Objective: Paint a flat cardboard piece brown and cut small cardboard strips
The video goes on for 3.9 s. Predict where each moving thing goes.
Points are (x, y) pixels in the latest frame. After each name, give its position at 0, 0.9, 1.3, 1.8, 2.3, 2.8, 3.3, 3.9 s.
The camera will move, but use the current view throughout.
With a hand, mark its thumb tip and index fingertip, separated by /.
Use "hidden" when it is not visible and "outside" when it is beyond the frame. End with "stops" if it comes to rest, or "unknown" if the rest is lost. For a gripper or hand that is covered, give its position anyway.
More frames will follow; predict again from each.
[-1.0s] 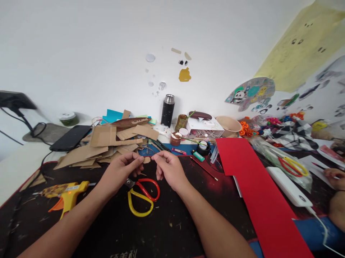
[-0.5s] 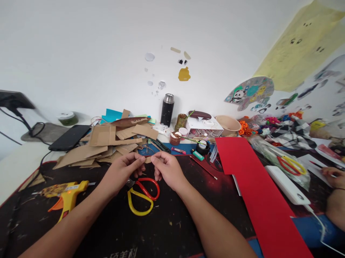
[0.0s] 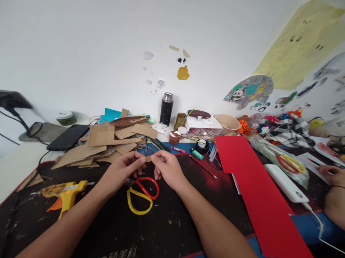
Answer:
small oval cardboard piece: (148, 158) (149, 159) (150, 159) (148, 162) (147, 166) (151, 168) stops
left hand: (149, 157)/(145, 164) (140, 149)/(140, 156) (143, 151)/(141, 155) (148, 165)/(151, 161) (148, 168)/(149, 167) (149, 171)/(151, 170) (150, 169)/(152, 165) (151, 170)/(152, 165)
right hand: (147, 155)/(151, 161) (150, 159)/(153, 163) (150, 160)/(153, 164) (149, 163)/(151, 166) (155, 155)/(154, 159) (157, 152)/(158, 157) (164, 158)/(166, 162) (192, 134)/(191, 143)

